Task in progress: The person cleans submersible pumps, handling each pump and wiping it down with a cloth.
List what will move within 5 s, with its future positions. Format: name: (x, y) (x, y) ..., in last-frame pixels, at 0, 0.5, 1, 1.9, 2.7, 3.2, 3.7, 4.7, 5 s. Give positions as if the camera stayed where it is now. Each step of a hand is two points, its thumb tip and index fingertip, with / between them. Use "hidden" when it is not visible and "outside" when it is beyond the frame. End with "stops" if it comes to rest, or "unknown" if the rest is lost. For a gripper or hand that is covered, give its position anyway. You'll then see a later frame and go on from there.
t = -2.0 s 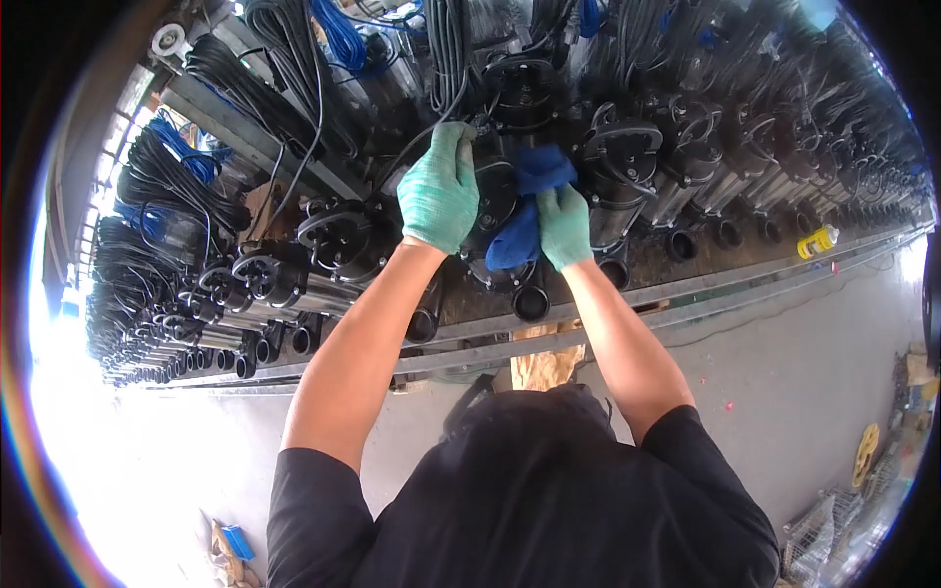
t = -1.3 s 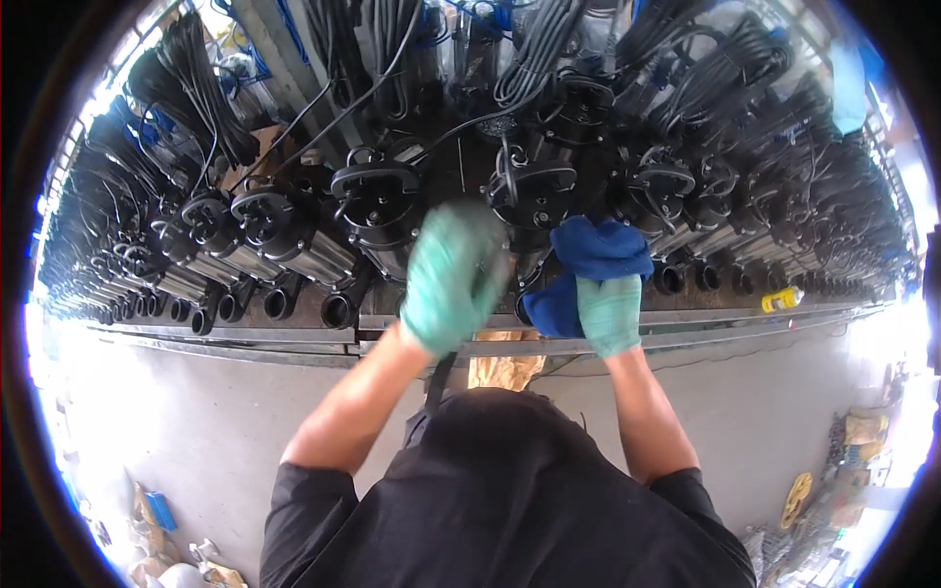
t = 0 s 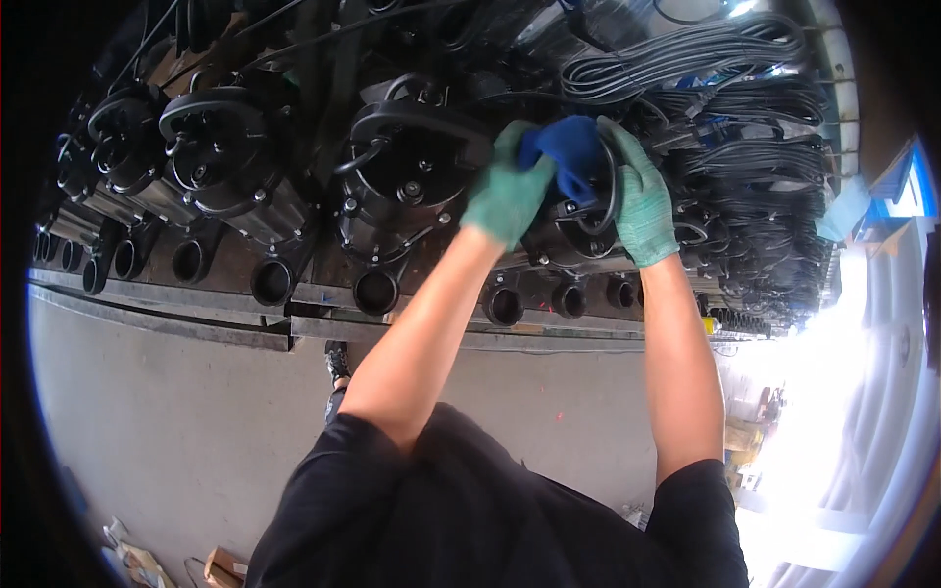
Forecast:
black and steel submersible pump: (576, 223) (555, 219) (549, 217) (533, 216) (557, 239) (557, 239) (543, 249) (476, 228) (500, 271)
blue cloth: (568, 151) (495, 223) (533, 170) (525, 150) (443, 307) (419, 302) (378, 249) (476, 285) (469, 206)
left hand: (571, 161)/(556, 140) (491, 229)/(483, 214) (493, 210)/(495, 185) (488, 209)/(490, 187) (440, 299)/(441, 293) (409, 314)/(408, 287) (642, 226)/(650, 187) (531, 152)/(519, 151) (518, 258)/(507, 259)
right hand: (617, 157)/(603, 122) (624, 152)/(600, 128) (616, 148)/(591, 120) (619, 154)/(590, 123) (611, 240)/(611, 220) (430, 302)/(416, 292) (417, 236)/(409, 220) (489, 274)/(489, 257) (475, 222)/(469, 199)

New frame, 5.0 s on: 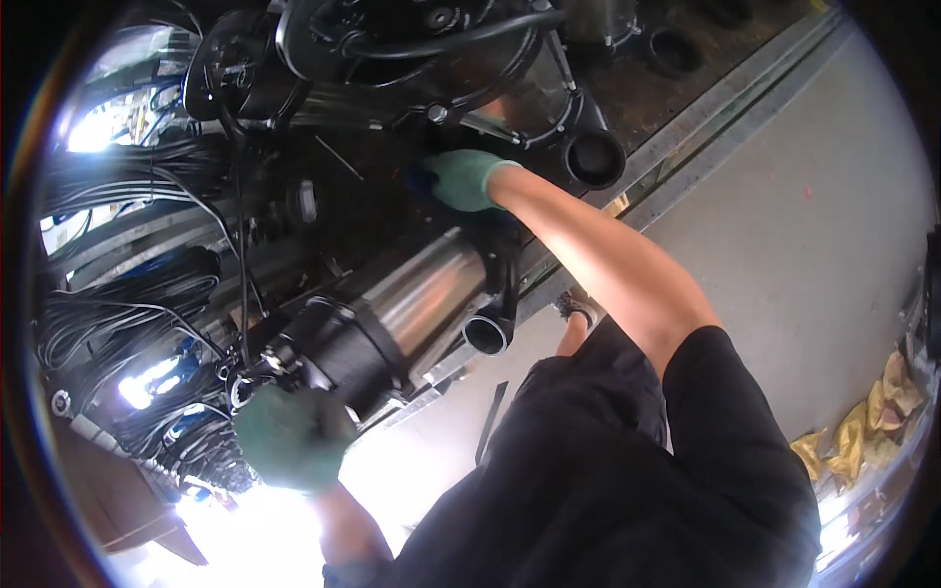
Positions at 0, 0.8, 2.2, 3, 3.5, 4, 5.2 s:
black and steel submersible pump: (385, 323) (396, 346) (401, 334) (336, 287) (311, 285) (279, 273) (279, 273)
black and steel submersible pump: (265, 81) (265, 81) (265, 81) (265, 81) (265, 81) (287, 71) (304, 75)
blue cloth: (422, 182) (453, 211) (484, 215) (512, 276) (485, 191) (366, 152) (272, 49)
left hand: (317, 381)/(310, 396) (390, 426)/(353, 454) (420, 358)/(381, 391) (291, 250)/(271, 241) (265, 207)/(262, 201) (245, 20)/outside (251, 18)/outside
right hand: (437, 189)/(422, 170) (489, 214)/(477, 191) (503, 226)/(485, 213) (461, 268)/(473, 227) (459, 169)/(462, 136) (340, 119)/(396, 67) (261, 82)/(273, 33)

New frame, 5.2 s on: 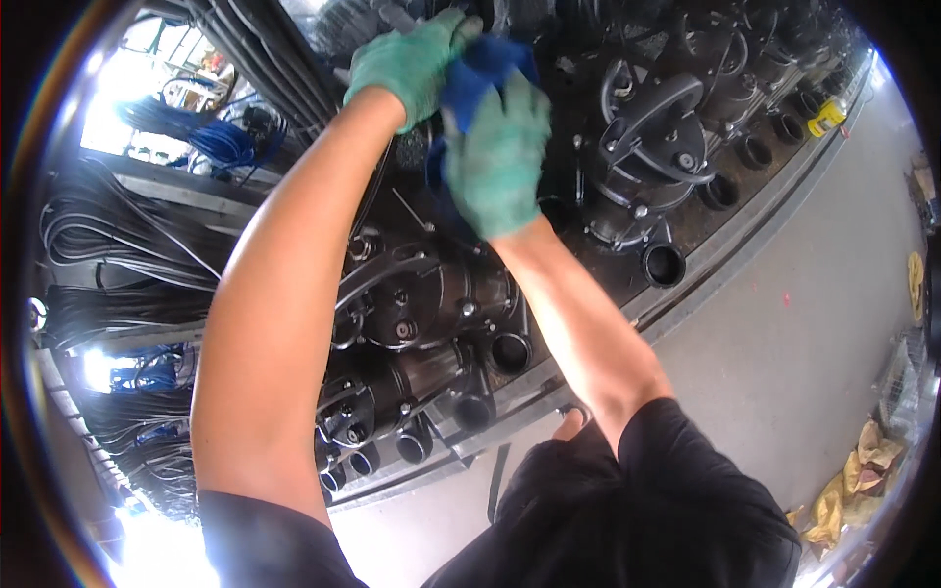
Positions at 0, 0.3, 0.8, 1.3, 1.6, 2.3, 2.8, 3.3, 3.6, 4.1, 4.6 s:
black and steel submersible pump: (459, 125) (466, 111) (473, 114) (462, 140) (457, 131) (471, 121) (513, 92) hidden hidden hidden hidden
blue cloth: (478, 88) (481, 118) (505, 195) (573, 111) (528, 121) (541, 124) hidden hidden hidden hidden hidden
left hand: (449, 46)/(462, 21) (450, 40)/(454, 23) (487, 42)/(458, 40) (476, 46)/(429, 39) (434, 39)/(387, 62) (458, 34)/(404, 47) (477, 40)/(462, 40) unknown
right hand: (452, 111)/(486, 76) (458, 139)/(481, 96) (497, 87)/(516, 44) (511, 69)/(501, 62) (480, 60)/(479, 82) (509, 96)/(491, 93) (531, 99)/(514, 95) (465, 110)/(447, 110) (435, 142)/(421, 139) (448, 130)/(432, 129) (477, 128)/(462, 123)

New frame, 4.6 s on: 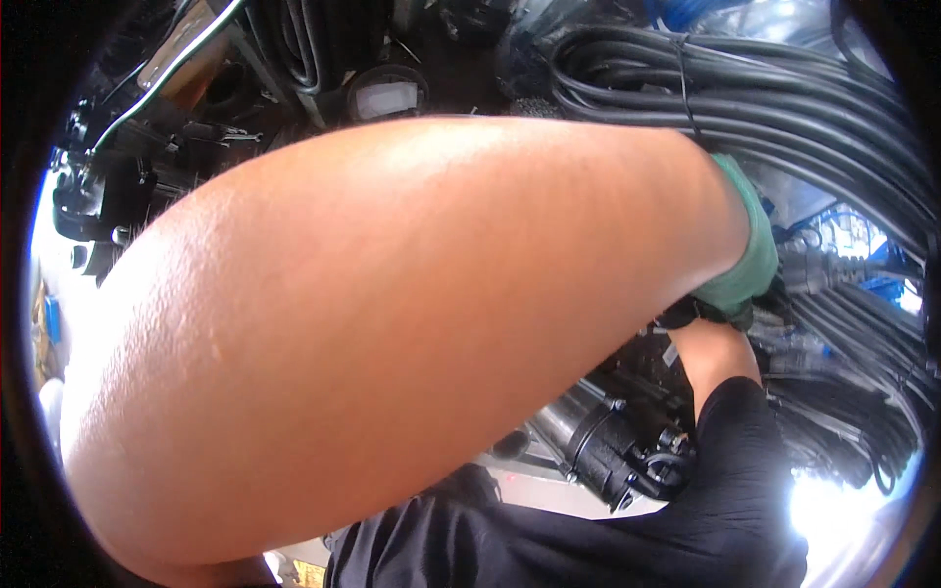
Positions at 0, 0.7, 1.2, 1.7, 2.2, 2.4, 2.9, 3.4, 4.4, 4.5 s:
black and steel submersible pump: hidden (633, 281) (656, 248) (633, 252) (635, 244) (637, 245) (623, 230) (625, 241) (630, 232) (628, 229)
blue cloth: hidden (617, 335) (557, 266) (513, 238) (514, 236) (513, 242) (497, 281) (508, 256) (517, 269) (511, 257)
right hand: (584, 195)/(581, 168) (618, 310)/(624, 276) (592, 286)/(635, 288) (511, 281)/(517, 264) (512, 274)/(519, 260) (514, 274)/(522, 266) (522, 313)/(562, 312) (534, 276)/(573, 284) (552, 279)/(594, 294) (545, 271)/(587, 292)

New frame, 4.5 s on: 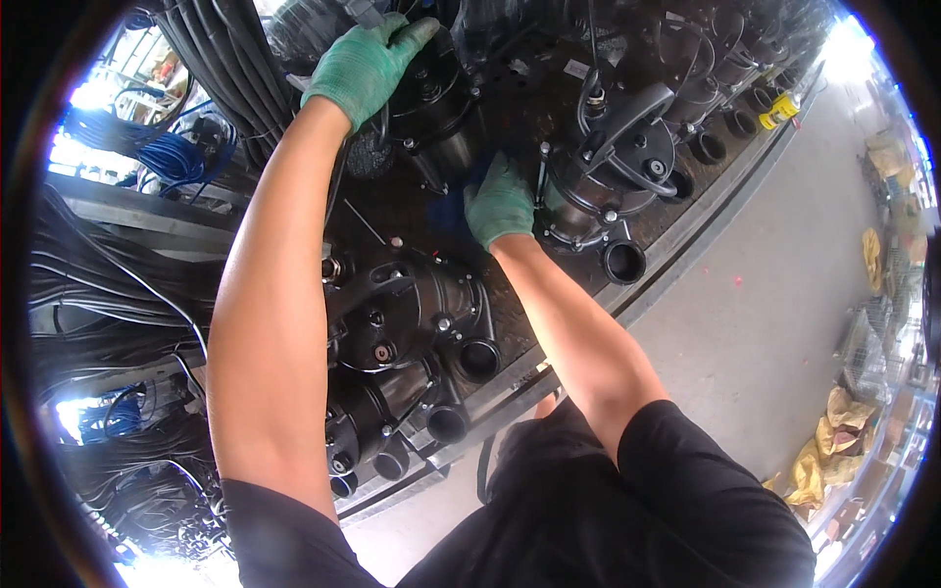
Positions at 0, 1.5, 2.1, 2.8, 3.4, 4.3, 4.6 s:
black and steel submersible pump: (435, 109) (369, 99) (423, 121) (410, 88) stops
blue cloth: (456, 206) (401, 96) (554, 339) (672, 231) (601, 245) (629, 223) (614, 223)
left hand: (396, 53)/(415, 13) (379, 46)/(388, 36) (391, 33)/(392, 8) (641, 117)/(662, 90) (643, 102)/(643, 77) stops
right hand: (475, 180)/(508, 147) (411, 75)/(420, 21) (571, 334)/(578, 279) (675, 237)/(696, 213) (590, 274)/(597, 252) (622, 253)/(624, 218) (601, 259)/(603, 229)

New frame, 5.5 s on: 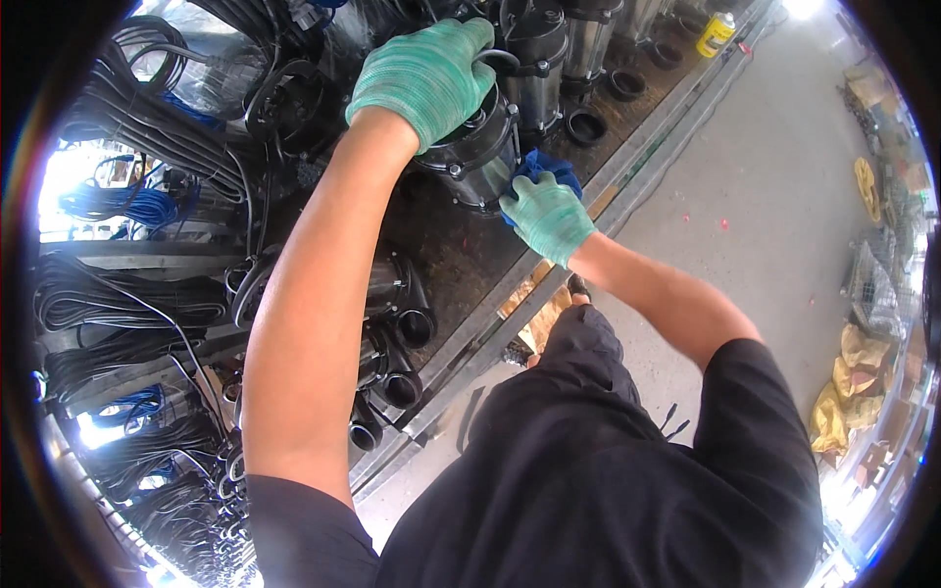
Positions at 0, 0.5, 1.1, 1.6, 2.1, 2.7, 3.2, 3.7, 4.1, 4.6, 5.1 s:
black and steel submersible pump: (470, 143) (469, 142) (469, 142) (461, 135) (449, 124) (461, 202) (462, 252) (464, 260) (459, 285) (462, 267) (453, 269)
blue cloth: (541, 176) (536, 186) (534, 193) (486, 191) (486, 185) (547, 170) (512, 173) (524, 206) (512, 233) (526, 200) (519, 202)
left hand: (478, 64)/(481, 42) (472, 68)/(475, 43) (471, 61)/(478, 43) (474, 62)/(474, 42) (437, 44)/(430, 39) (434, 148)/(434, 156) (425, 283)/(416, 304) (439, 320)/(417, 315) (435, 323)/(423, 336) (427, 312)/(410, 303) (423, 298)/(409, 294)
right hand: (516, 220)/(517, 207) (513, 235)/(503, 217) (532, 203)/(538, 168) (479, 218)/(480, 198) (490, 181)/(503, 145) (543, 173)/(539, 140) (512, 196)/(503, 179) (505, 174)/(496, 165) (470, 201)/(462, 197) (491, 167)/(485, 156) (524, 201)/(509, 189)

